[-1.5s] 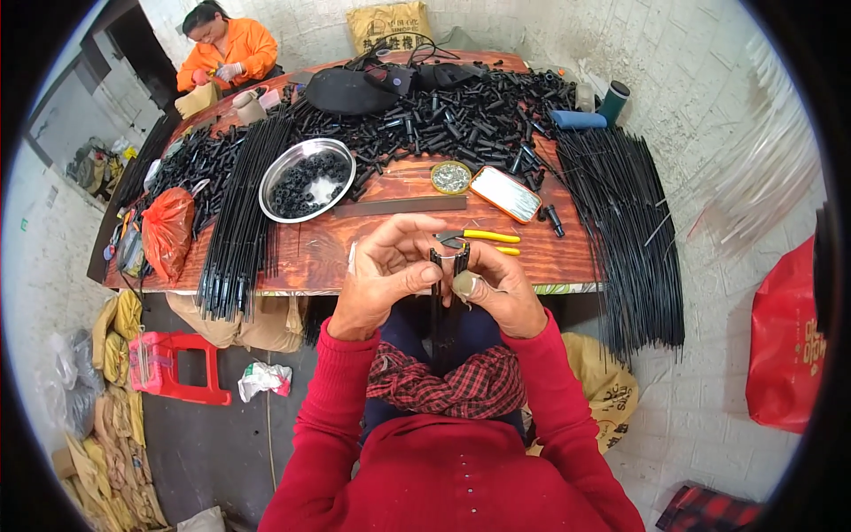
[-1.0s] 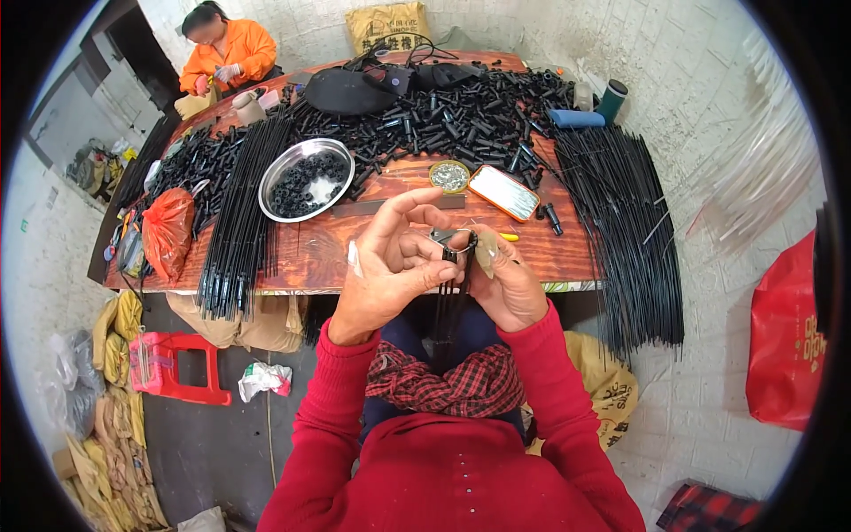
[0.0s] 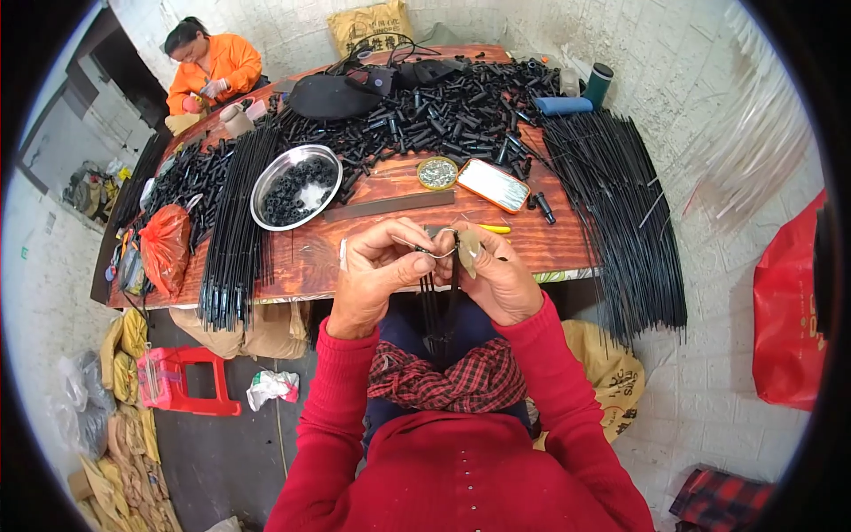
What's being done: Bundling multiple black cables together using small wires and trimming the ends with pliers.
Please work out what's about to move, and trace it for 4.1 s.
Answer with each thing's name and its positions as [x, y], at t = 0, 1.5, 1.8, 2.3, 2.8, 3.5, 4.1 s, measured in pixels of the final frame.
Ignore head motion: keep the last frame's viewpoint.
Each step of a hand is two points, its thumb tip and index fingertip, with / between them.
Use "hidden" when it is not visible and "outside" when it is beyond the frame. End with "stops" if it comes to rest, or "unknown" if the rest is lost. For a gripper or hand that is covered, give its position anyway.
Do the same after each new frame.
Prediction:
bundle of black rods threaded on wire: [439, 290] [434, 288] [435, 293] [437, 299] [431, 302] [430, 296] [431, 309]
left hand: [429, 260]/[427, 247] [422, 263]/[419, 250] [423, 265]/[422, 252] [435, 278]/[427, 264] [423, 273]/[413, 264] [420, 274]/[422, 252] [426, 293]/[423, 270]
right hand: [478, 245]/[444, 238] [445, 252]/[432, 251] [445, 260]/[441, 252] [440, 283]/[439, 264] [433, 289]/[420, 260] [428, 277]/[422, 268] [434, 293]/[420, 278]

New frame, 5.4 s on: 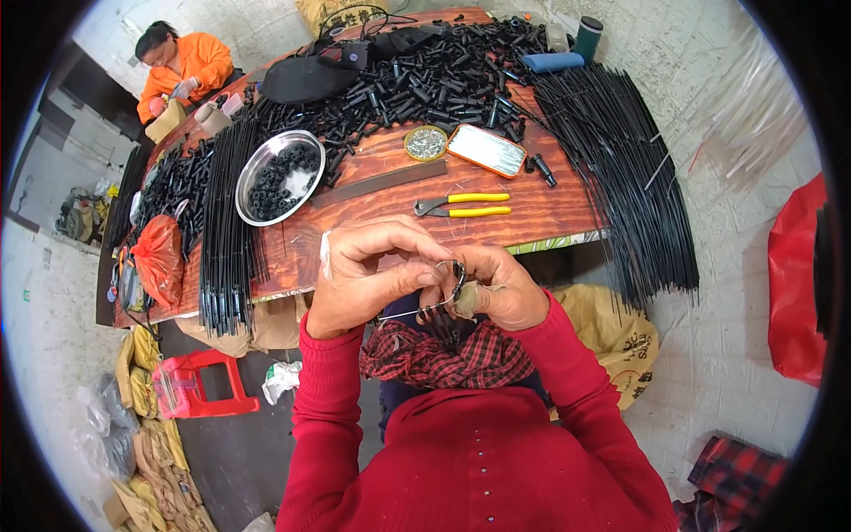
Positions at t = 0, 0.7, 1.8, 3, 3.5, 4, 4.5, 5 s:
bundle of black rods threaded on wire: [444, 314] [445, 299] [482, 264] [477, 263] [452, 280] [465, 269] [463, 262] [471, 256]
black plastic tube sleeve: hidden hidden hidden [408, 159] [386, 176] [369, 133] [369, 142] [371, 148]
left hand: [439, 278]/[441, 254] [394, 205]/[399, 202] [392, 128]/[390, 124] [393, 176]/[412, 166] [387, 193]/[395, 178] [374, 138]/[366, 136] [376, 147]/[366, 138] [384, 154]/[375, 136]
right hand: [460, 300]/[431, 292] [469, 277]/[462, 283] [490, 250]/[489, 265] [503, 248]/[488, 257] [479, 252]/[468, 263] [492, 249]/[484, 261] [483, 245]/[463, 245] [482, 247]/[481, 248]

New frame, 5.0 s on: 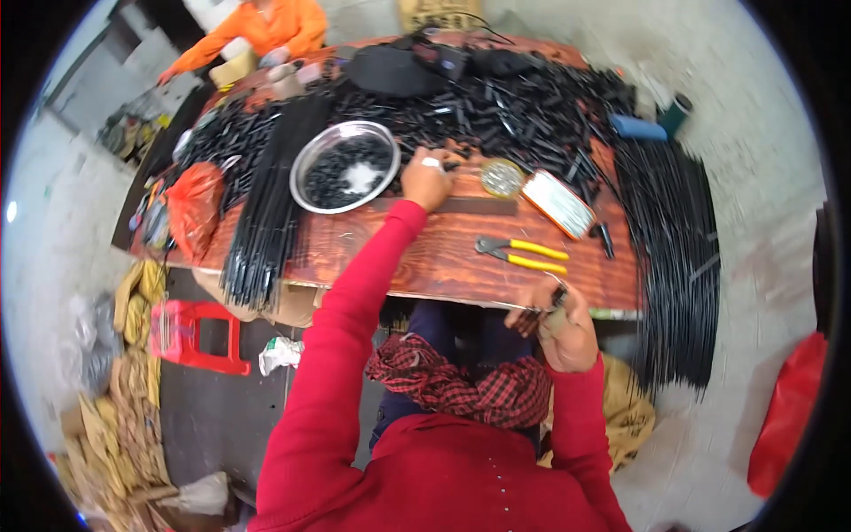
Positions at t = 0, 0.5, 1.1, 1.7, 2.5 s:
bundle of black rods threaded on wire: [535, 319] [533, 318] [530, 325] [482, 343] [481, 340]
left hand: [457, 173]/[452, 152] [374, 172]/[367, 167] [372, 163]/[368, 160] [456, 285]/[477, 262] [456, 286]/[479, 256]
right hand: [551, 317]/[543, 311] [549, 322]/[544, 316] [549, 326]/[542, 320] [503, 325]/[487, 316] [498, 327]/[482, 310]

